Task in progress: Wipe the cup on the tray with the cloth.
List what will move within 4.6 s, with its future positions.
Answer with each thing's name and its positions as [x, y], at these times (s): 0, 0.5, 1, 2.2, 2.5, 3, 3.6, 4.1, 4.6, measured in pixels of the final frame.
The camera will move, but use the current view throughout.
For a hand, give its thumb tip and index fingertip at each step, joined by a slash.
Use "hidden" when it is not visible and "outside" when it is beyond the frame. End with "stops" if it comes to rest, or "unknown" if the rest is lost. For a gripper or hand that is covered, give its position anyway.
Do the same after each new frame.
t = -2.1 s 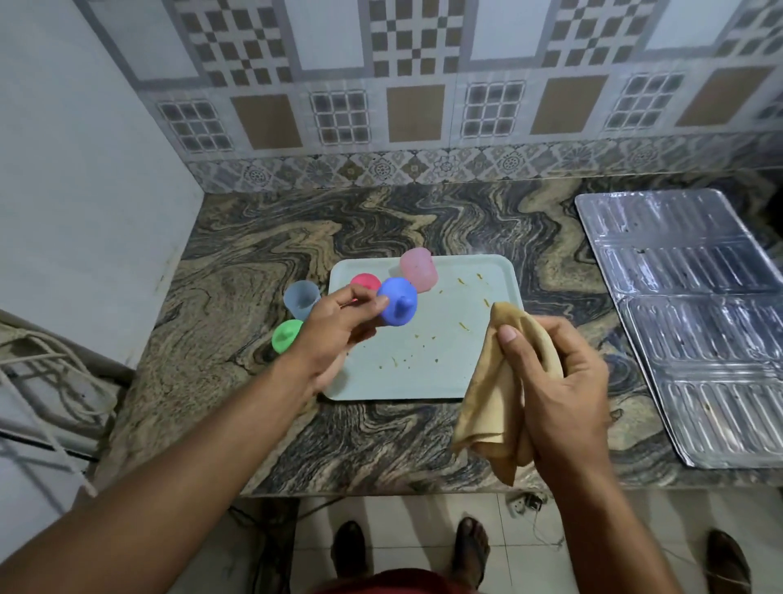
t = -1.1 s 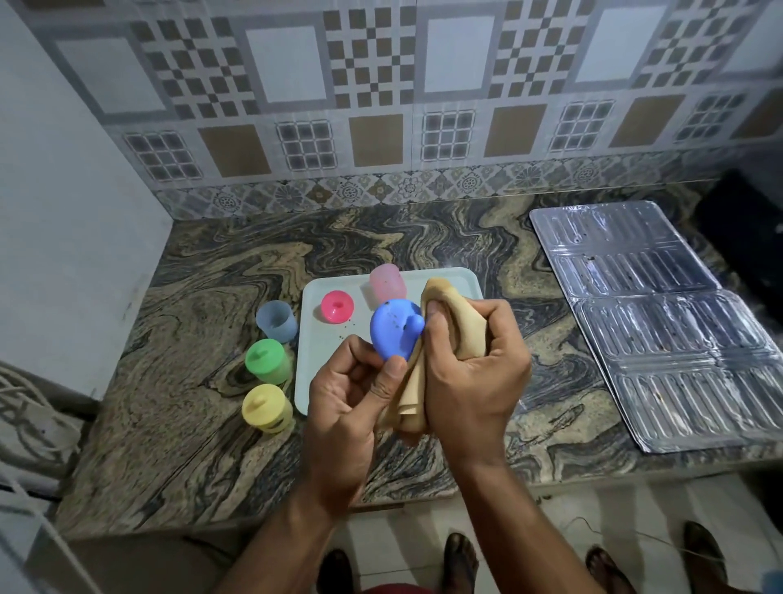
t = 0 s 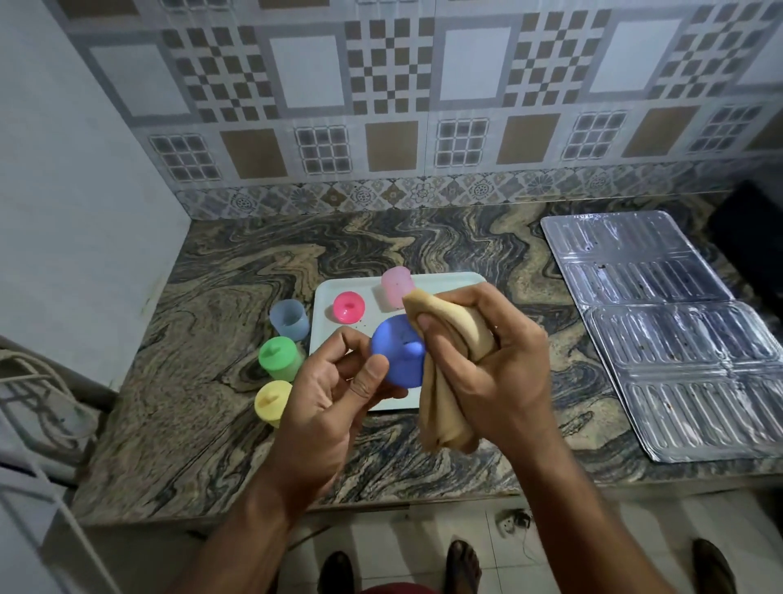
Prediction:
blue cup lid: [399, 350] [397, 337] [402, 329] [414, 359] [439, 348] [432, 354] [404, 331] [393, 324] [402, 326]
tan cloth: [447, 365] [450, 366] [451, 358] [455, 362] [473, 369] [501, 355] [488, 363] [477, 372] [459, 368]
left hand: [384, 354]/[382, 362] [370, 333]/[384, 323] [393, 338]/[405, 319] [476, 399]/[439, 354] [439, 380]/[441, 350] [426, 364]/[437, 351] [411, 346]/[410, 336] [382, 343]/[392, 320] [401, 340]/[400, 318]
right hand: [425, 322]/[433, 314] [437, 318]/[447, 309] [447, 321]/[453, 311] [440, 310]/[441, 310] [475, 308]/[472, 311] [475, 323]/[477, 304] [462, 340]/[468, 323] [463, 333]/[475, 322] [440, 336]/[453, 317]

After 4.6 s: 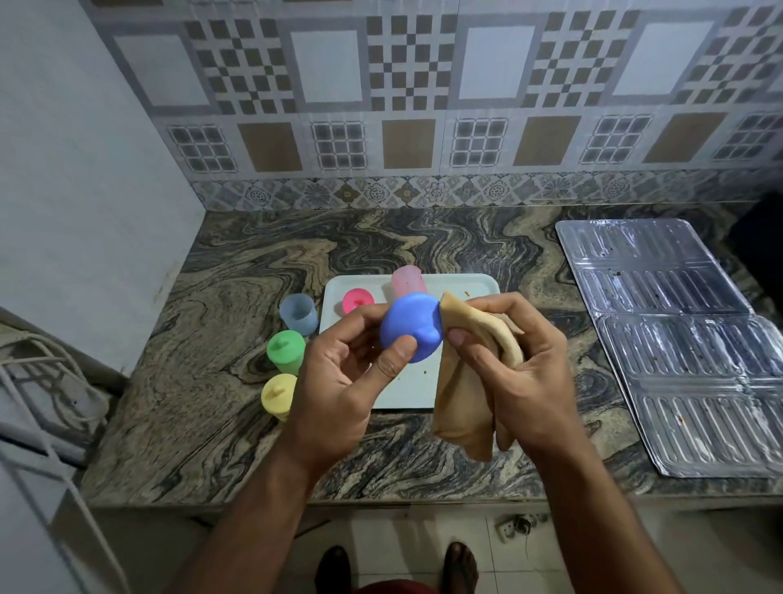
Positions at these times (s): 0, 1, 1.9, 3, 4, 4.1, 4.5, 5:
blue cup lid: [412, 326] [416, 340] [293, 297] [297, 309] stops
translucent pink cup: [409, 280] [409, 280] [409, 280] [409, 280] [409, 280] [414, 282] [422, 284] [438, 278]
tan cloth: [469, 371] [466, 379] [437, 394] [427, 392] [493, 401] [494, 401] [503, 411] [510, 372]
left hand: [412, 340]/[411, 318] [415, 358]/[401, 321] [287, 300]/[280, 296] [294, 313]/[288, 306] [405, 301]/[399, 270] [407, 306]/[398, 269] [426, 304]/[414, 267] [443, 312]/[429, 247]
right hand: [450, 338]/[465, 320] [448, 332]/[458, 319] [423, 354]/[431, 342] [410, 356]/[419, 343] [483, 364]/[493, 353] [483, 365]/[494, 351] [491, 380]/[499, 364] [495, 344]/[505, 327]

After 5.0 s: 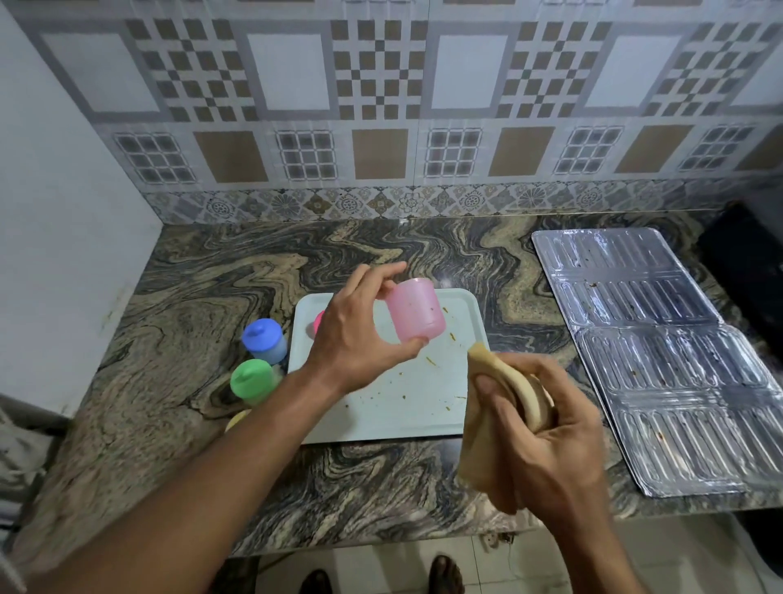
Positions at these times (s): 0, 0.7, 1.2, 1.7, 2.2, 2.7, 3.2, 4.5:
translucent pink cup: [415, 310] [385, 370] [375, 350] [389, 390] [367, 348] [376, 374] [358, 358] [377, 381]
tan cloth: [495, 420] [442, 388] [459, 428] [461, 406] [455, 435] [443, 417] [452, 428] [438, 404]
left hand: [421, 343]/[405, 273] [424, 396]/[387, 311] [406, 399]/[331, 318] [424, 430]/[359, 342] [396, 398]/[330, 308] [399, 421]/[361, 328] [401, 404]/[330, 325] [403, 422]/[337, 347]
right hand: [478, 386]/[489, 370] [422, 338]/[433, 330] [454, 379]/[471, 367] [442, 337]/[446, 316] [442, 387]/[459, 368] [419, 359]/[431, 339] [418, 397]/[434, 377] [421, 330]/[427, 315]

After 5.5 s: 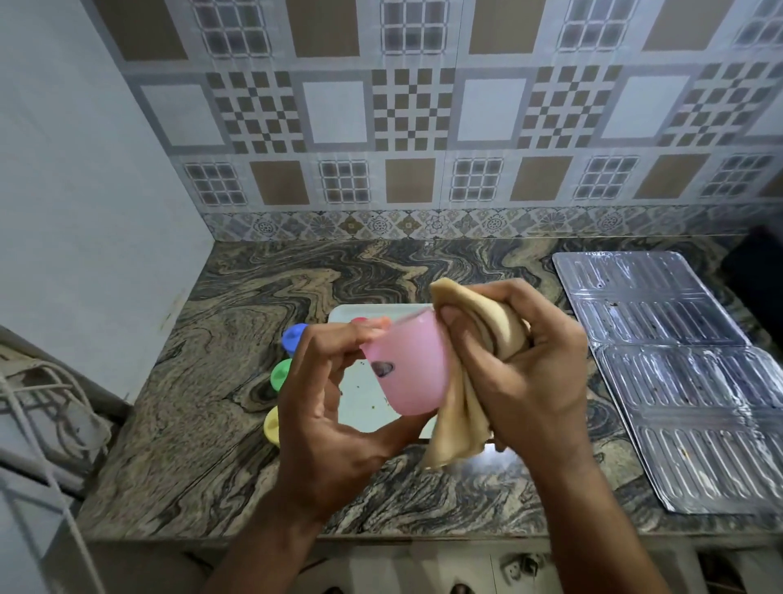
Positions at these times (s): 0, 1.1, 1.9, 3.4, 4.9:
translucent pink cup: [409, 361] [399, 348] [382, 319] [315, 308] [315, 308]
bright pink cup lid: [359, 345] [359, 345] [359, 345] [359, 345] [396, 287]
tan cloth: [467, 370] [448, 384] [431, 414] [469, 377] [462, 377]
left hand: [431, 403]/[377, 327] [410, 385]/[384, 320] [365, 316]/[406, 307] [334, 319]/[310, 288] [390, 326]/[398, 321]
right hand: [445, 317]/[453, 302] [433, 337]/[441, 319] [429, 358]/[428, 354] [475, 331]/[478, 334] [477, 331]/[477, 327]

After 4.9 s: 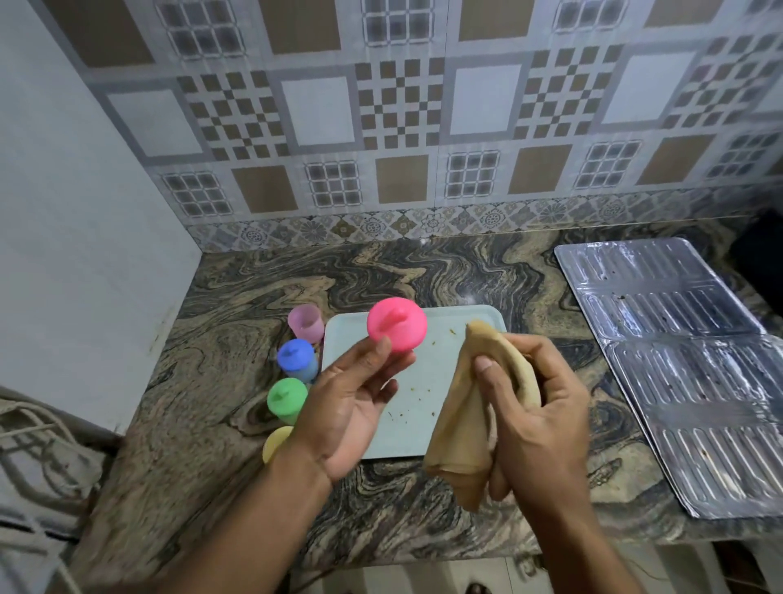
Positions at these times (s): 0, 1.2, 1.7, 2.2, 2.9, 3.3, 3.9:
bright pink cup lid: [396, 325] [424, 401] [448, 357] [447, 401] [458, 358] [458, 405] [447, 385]
tan cloth: [475, 410] [547, 414] [495, 418] [509, 430] [502, 415] [522, 421] [507, 408]
left hand: [391, 352]/[399, 346] [405, 419]/[415, 410] [466, 412]/[455, 360] [468, 434]/[459, 396] [472, 396]/[465, 361] [450, 416]/[471, 376] [451, 398]/[460, 372]
right hand: [489, 359]/[488, 351] [521, 360]/[527, 346] [500, 367]/[511, 354] [482, 376]/[491, 354] [511, 358]/[525, 346] [480, 369]/[486, 350] [468, 362]/[478, 343]

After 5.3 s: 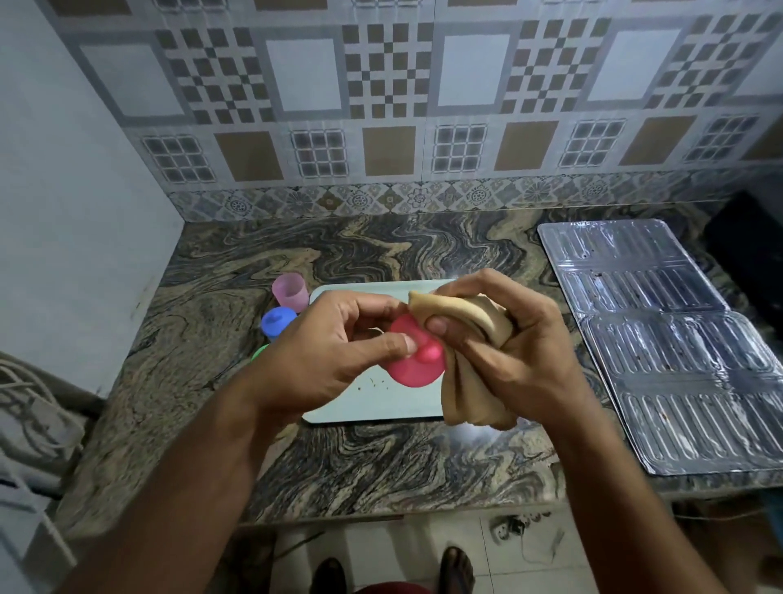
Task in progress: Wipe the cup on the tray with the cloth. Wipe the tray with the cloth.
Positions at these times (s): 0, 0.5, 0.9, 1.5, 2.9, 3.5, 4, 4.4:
bright pink cup lid: [414, 352] [415, 329] [420, 325] [372, 325] [290, 284] stops
tan cloth: [469, 359] [472, 377] [460, 371] [430, 371] [413, 372] [360, 341] [323, 399] [324, 345]
left hand: [411, 343]/[428, 334] [402, 327]/[417, 322] [375, 302]/[378, 308] [370, 338]/[353, 325] [287, 286]/[282, 281] [344, 408]/[344, 407] [361, 423]/[354, 416] [357, 417]/[357, 411]
right hand: [430, 322]/[436, 304] [464, 330]/[468, 321] [461, 319]/[467, 315] [416, 336]/[430, 321] [403, 336]/[414, 328] [362, 341]/[349, 321] [333, 406]/[319, 397] [343, 348]/[318, 342]

